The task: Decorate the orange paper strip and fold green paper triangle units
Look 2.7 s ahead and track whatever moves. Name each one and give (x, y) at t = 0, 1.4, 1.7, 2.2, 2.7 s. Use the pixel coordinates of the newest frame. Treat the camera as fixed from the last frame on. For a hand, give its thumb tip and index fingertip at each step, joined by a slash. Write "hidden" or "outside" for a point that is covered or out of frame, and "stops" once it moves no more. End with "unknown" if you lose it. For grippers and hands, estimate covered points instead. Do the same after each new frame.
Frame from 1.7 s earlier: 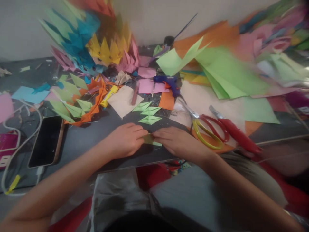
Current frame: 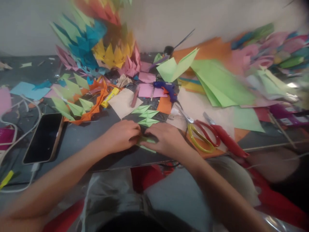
left hand: (138, 137)/(140, 137) (137, 131)/(135, 131) (137, 137)/(138, 136) (136, 139)/(138, 139) (136, 138)/(137, 139)
right hand: (144, 140)/(148, 136) (149, 137)/(146, 136) (151, 137)/(146, 137) (150, 138)/(145, 137) (148, 139)/(144, 138)

